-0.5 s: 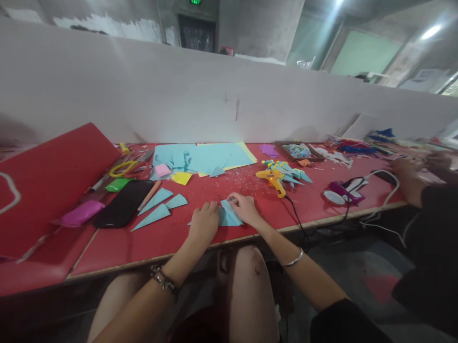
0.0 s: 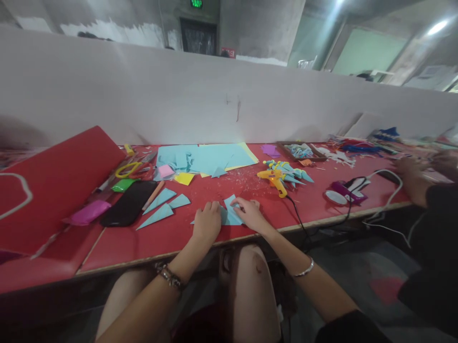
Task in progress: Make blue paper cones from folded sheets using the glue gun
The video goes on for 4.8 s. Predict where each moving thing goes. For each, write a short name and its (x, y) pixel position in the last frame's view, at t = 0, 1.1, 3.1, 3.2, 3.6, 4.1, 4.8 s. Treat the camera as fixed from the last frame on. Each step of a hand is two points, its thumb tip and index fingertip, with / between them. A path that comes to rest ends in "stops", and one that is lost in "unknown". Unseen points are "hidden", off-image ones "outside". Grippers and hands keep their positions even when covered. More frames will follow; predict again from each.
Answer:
light blue folded paper: (230, 213) (219, 215) (216, 211) (216, 211) (217, 211) (220, 230) (221, 237)
left hand: (216, 213)/(219, 208) (231, 233)/(236, 221) unknown
right hand: (235, 208)/(231, 206) (246, 213)/(238, 212) (223, 222)/(223, 204) (223, 222)/(224, 203) (229, 217)/(226, 201) (228, 220)/(224, 223) (236, 242)/(227, 235)

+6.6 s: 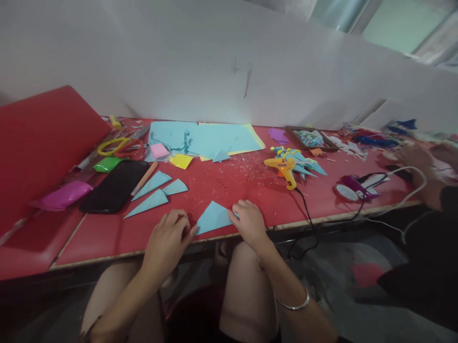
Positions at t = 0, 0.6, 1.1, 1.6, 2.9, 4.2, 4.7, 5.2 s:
light blue folded paper: (214, 217) (213, 217) (217, 214) (217, 214) (214, 216) (212, 178) (204, 157) (203, 156)
left hand: (196, 226)/(187, 235) (188, 232)/(206, 215) (218, 251)/(228, 224) (205, 261)/(219, 229) (179, 265)/(196, 234) (199, 195)/(202, 182) (185, 159)/(186, 159) (201, 159)/(199, 157)
right hand: (229, 210)/(234, 218) (229, 210)/(233, 217) (229, 210)/(232, 215) (229, 210)/(233, 216) (243, 235)/(235, 220) (224, 192)/(218, 191) (224, 163)/(208, 158) (213, 158)/(220, 166)

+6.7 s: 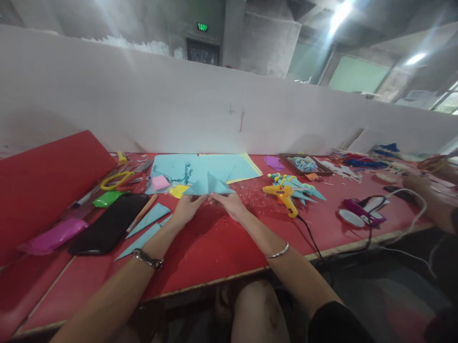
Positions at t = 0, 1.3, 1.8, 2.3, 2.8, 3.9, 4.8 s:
light blue folded paper: (208, 187) (211, 193) (206, 193) (206, 192) (207, 193) (209, 196) (213, 197)
left hand: (210, 196)/(206, 200) (214, 202)/(210, 199) (212, 197)/(207, 199) (209, 193)/(206, 196) (206, 193)/(204, 197) (206, 192)/(206, 198) (206, 193)/(200, 209)
right hand: (211, 193)/(211, 197) (204, 203)/(209, 205) (210, 195)/(211, 193) (213, 194)/(220, 195) (215, 186)/(212, 196) (204, 199)/(210, 201) (214, 190)/(220, 200)

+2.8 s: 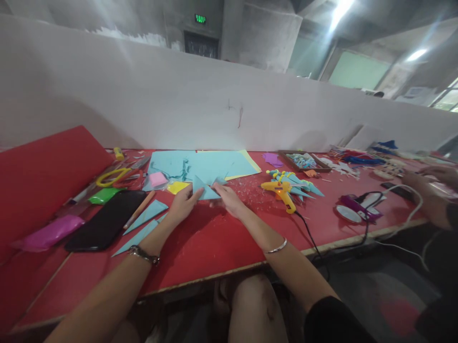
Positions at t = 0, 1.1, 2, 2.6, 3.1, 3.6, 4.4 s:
left hand: (204, 189)/(201, 194) (204, 189)/(204, 195) (203, 189)/(197, 205) (201, 187)/(192, 204) (201, 188)/(193, 206) (211, 196)/(201, 210) (207, 192)/(207, 204)
right hand: (212, 183)/(210, 192) (201, 196)/(208, 197) (211, 186)/(217, 197) (204, 197)/(204, 189) (207, 195)/(206, 194) (209, 192)/(213, 188) (209, 192)/(210, 197)

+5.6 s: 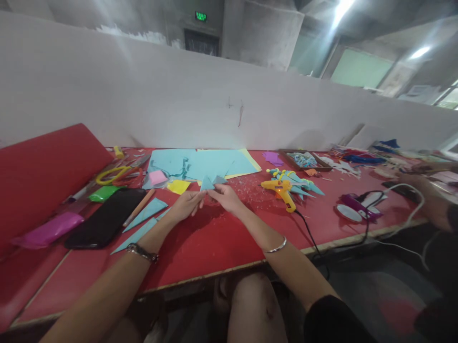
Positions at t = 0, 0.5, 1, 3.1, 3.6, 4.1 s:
light blue folded paper: (207, 185) (206, 185) (207, 185) (170, 186) (174, 186) hidden
left hand: (207, 190)/(201, 207) (208, 191)/(202, 205) (207, 191)/(197, 209) (167, 177)/(170, 181) (174, 176)/(170, 184) (193, 181)/(187, 187)
right hand: (205, 190)/(209, 194) (208, 186)/(210, 197) (203, 192)/(208, 199) (194, 185)/(191, 183) (192, 178)/(190, 178) (212, 143)/(209, 142)

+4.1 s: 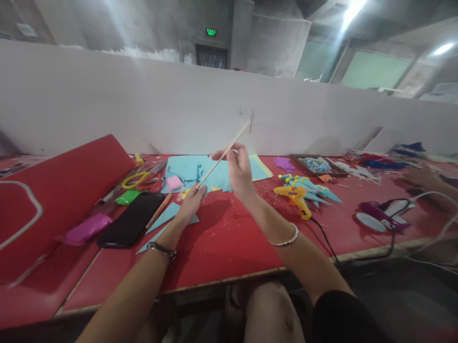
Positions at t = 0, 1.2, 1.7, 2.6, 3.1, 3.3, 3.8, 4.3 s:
thin wooden stick: (224, 154) hidden hidden (257, 195) stops
left hand: (208, 186)/(203, 191) (204, 183)/(201, 191) (209, 188)/(204, 195) (216, 190)/(212, 209) (220, 194)/(213, 208) (220, 196)/(215, 210) (220, 195)/(212, 208) (217, 191)/(211, 207)
right hand: (229, 149)/(226, 149) (228, 184)/(229, 187) (226, 185)/(226, 186) (221, 197)/(221, 201) stops

